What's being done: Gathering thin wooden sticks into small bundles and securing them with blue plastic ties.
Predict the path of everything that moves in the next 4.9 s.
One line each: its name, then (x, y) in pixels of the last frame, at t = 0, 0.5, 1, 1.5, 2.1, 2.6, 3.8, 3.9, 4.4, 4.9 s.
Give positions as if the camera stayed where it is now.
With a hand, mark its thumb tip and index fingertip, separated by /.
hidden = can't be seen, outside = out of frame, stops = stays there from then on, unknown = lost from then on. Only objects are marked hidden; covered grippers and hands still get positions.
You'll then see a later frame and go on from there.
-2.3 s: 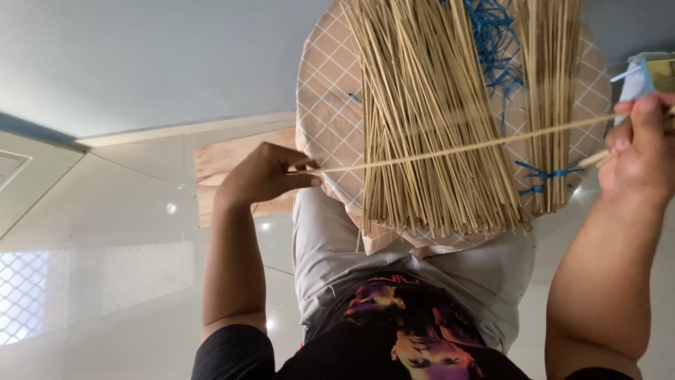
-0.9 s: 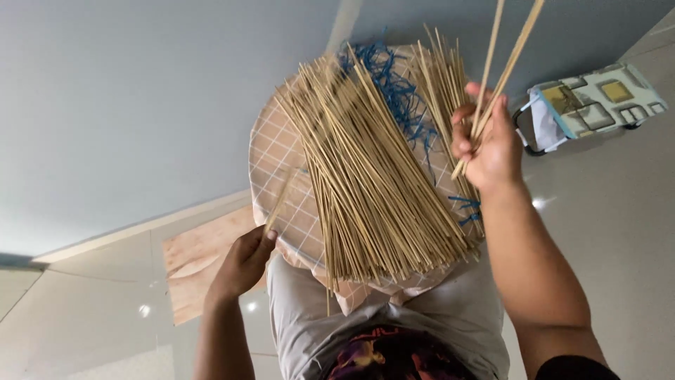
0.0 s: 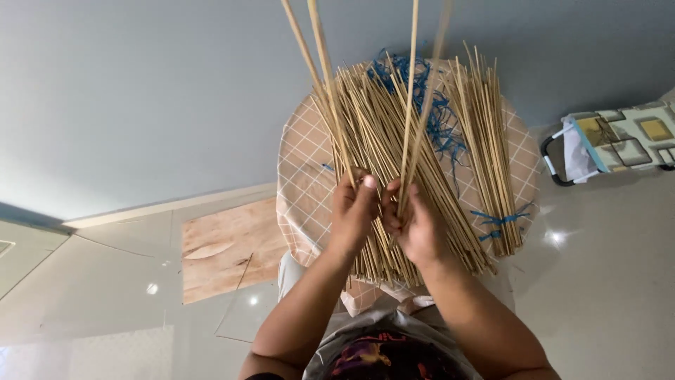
small bundle of thin wooden sticks: (413, 100) (342, 80) (237, 131) (264, 118) (272, 121) (283, 117) (384, 113) (387, 119) (235, 138) (247, 124)
left hand: (370, 175)/(371, 182) (384, 171)/(379, 164) (314, 152)/(339, 158) (306, 171)/(307, 196) (305, 176)/(306, 203) (342, 172)/(345, 183) (398, 210)/(383, 206) (380, 202)/(372, 210) (311, 184)/(313, 205) (325, 178)/(323, 201)
right hand: (417, 186)/(394, 187) (389, 205)/(374, 208) (378, 204)/(374, 186) (419, 212)/(426, 201) (415, 214)/(417, 211) (413, 201)/(408, 190) (377, 194)/(373, 183) (380, 192)/(371, 185) (426, 210)/(427, 205) (437, 189)/(430, 181)

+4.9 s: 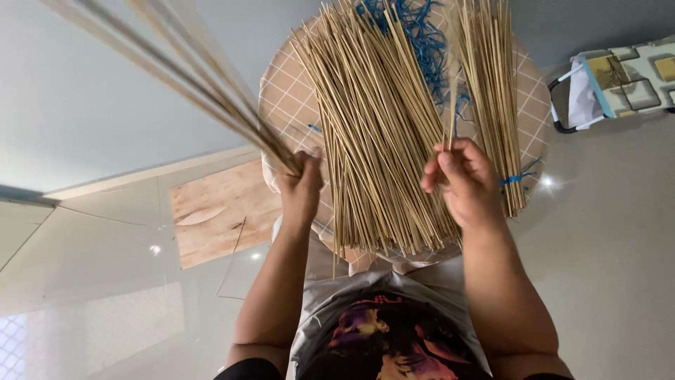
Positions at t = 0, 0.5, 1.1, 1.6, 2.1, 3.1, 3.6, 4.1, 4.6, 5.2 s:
small bundle of thin wooden sticks: (216, 90) (281, 94) (261, 100) (207, 94) (242, 94) (182, 123) (250, 93) (255, 85) (384, 91) (493, 122)
left hand: (314, 148)/(314, 175) (383, 183)/(382, 191) (363, 175)/(361, 176) (281, 146)/(298, 171) (307, 148)/(312, 180) (286, 144)/(289, 169) (303, 147)/(308, 169) (314, 149)/(334, 164) (403, 208)/(394, 175) (405, 210)/(387, 212)
right hand: (443, 156)/(435, 146) (417, 126)/(404, 109) (357, 184)/(351, 189) (425, 172)/(440, 164) (433, 182)/(434, 179) (430, 176)/(444, 169) (444, 174)/(443, 170) (444, 167)/(435, 152) (383, 176)/(378, 173) (391, 186)/(384, 182)

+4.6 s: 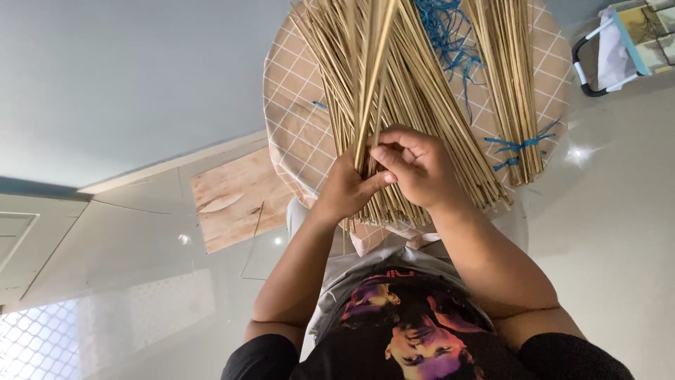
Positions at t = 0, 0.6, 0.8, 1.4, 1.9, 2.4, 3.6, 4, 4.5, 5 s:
small bundle of thin wooden sticks: (373, 63) (487, 84) (494, 80) (534, 100) (560, 59) (536, 55) (522, 76) (461, 74) (514, 84) (571, 68)
left hand: (401, 182)/(390, 150) (403, 184)/(385, 188) (400, 199)/(386, 208) (361, 176)/(390, 184) (338, 157)/(336, 166) (339, 183)/(337, 193) (246, 219)/(263, 222) (384, 184)/(387, 170) (415, 193)/(412, 185) (363, 152)/(345, 163)
right hand: (377, 151)/(371, 148) (383, 160)/(377, 156) (407, 152)/(405, 146) (488, 118)/(466, 151) (517, 61)/(524, 62) (497, 70)/(497, 101) (461, 115)/(463, 148) (385, 158)/(379, 156) (454, 134)/(437, 154) (511, 87)/(521, 96)

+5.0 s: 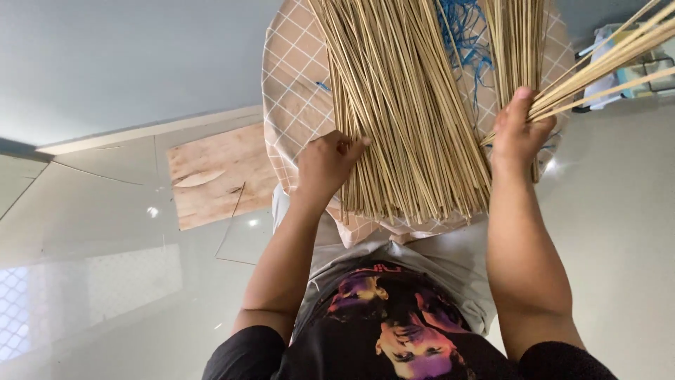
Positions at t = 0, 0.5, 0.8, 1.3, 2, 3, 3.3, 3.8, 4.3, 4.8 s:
small bundle of thin wooden sticks: (585, 80) (592, 78) (601, 84) (615, 100) (609, 105) (628, 106) (667, 66) (539, 48) (209, 107) (221, 121)
left hand: (367, 142)/(346, 151) (362, 124)/(348, 141) (345, 129)/(346, 139) (354, 118)/(343, 127) (323, 114)/(324, 124) (398, 181)/(386, 149) (336, 154)/(328, 146) (374, 162)/(356, 131) (268, 109)/(300, 139) (283, 120)/(313, 153)
right hand: (524, 92)/(530, 103) (524, 89)/(520, 111) (529, 97)/(526, 115) (544, 103)/(532, 127) (535, 109)/(527, 128) (553, 91)/(507, 119) (630, 46)/(591, 82) (466, 90)/(465, 115) (387, 179)/(387, 163) (388, 188)/(383, 168)

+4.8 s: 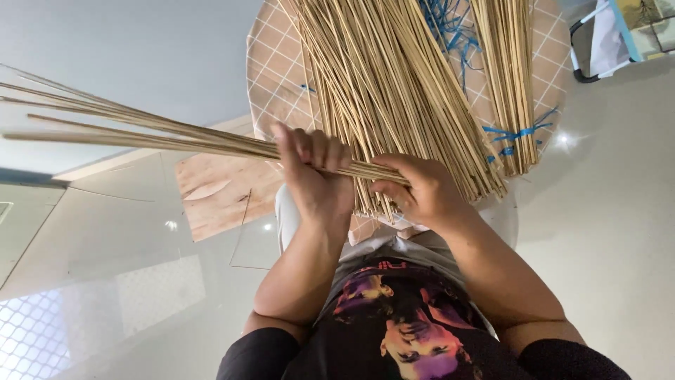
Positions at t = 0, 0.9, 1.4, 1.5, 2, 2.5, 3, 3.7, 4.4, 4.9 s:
small bundle of thin wooden sticks: (206, 139) (213, 126) (198, 170) (209, 168) (192, 158) (228, 93) (290, 211) (258, 205) (286, 189) (308, 201)
blue plastic tie: hidden hidden hidden hidden hidden hidden hidden outside outside (428, 17)
left hand: (266, 132)/(300, 161) (331, 165)/(347, 206) (293, 147)/(304, 183) (290, 144)/(307, 181) (311, 177)/(313, 207) (322, 211)/(260, 171) (386, 193)/(363, 195) (314, 136)/(305, 153) (335, 139)/(335, 157) (360, 163)/(359, 185)
right hand: (380, 188)/(373, 168) (379, 231)/(379, 228) (398, 189)/(387, 169) (468, 150)/(431, 124) (378, 229)/(370, 236) (403, 211)/(381, 208) (401, 183)/(399, 175) outside outside outside

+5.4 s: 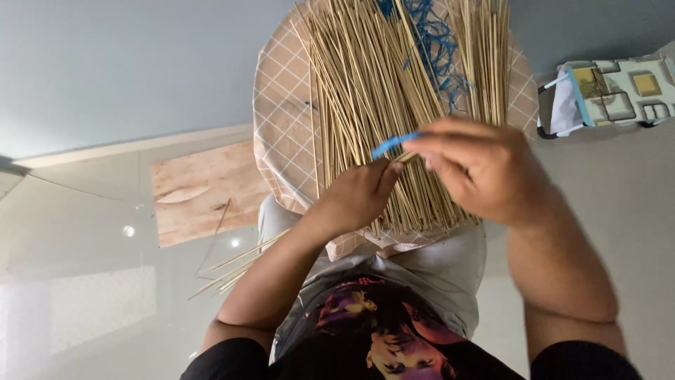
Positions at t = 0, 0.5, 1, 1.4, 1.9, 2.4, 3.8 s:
small bundle of thin wooden sticks: (322, 213) (325, 206) (325, 188) (343, 216) (310, 180) (291, 198) (411, 122)
blue plastic tie: (388, 146) (407, 191) (394, 192) (393, 212) (360, 161) (375, 180) (438, 206)
left hand: (396, 166)/(389, 192) (400, 225)/(376, 200) (372, 143)/(368, 190) (404, 201)/(377, 248) (355, 150)/(351, 137) (384, 186)/(363, 204) (445, 197)/(446, 174)
right hand: (425, 141)/(406, 148) (455, 207)/(447, 203) (443, 230)/(438, 229) (467, 227)/(462, 224) (377, 197)/(375, 207) (414, 175)/(405, 188) (453, 222)/(439, 216)

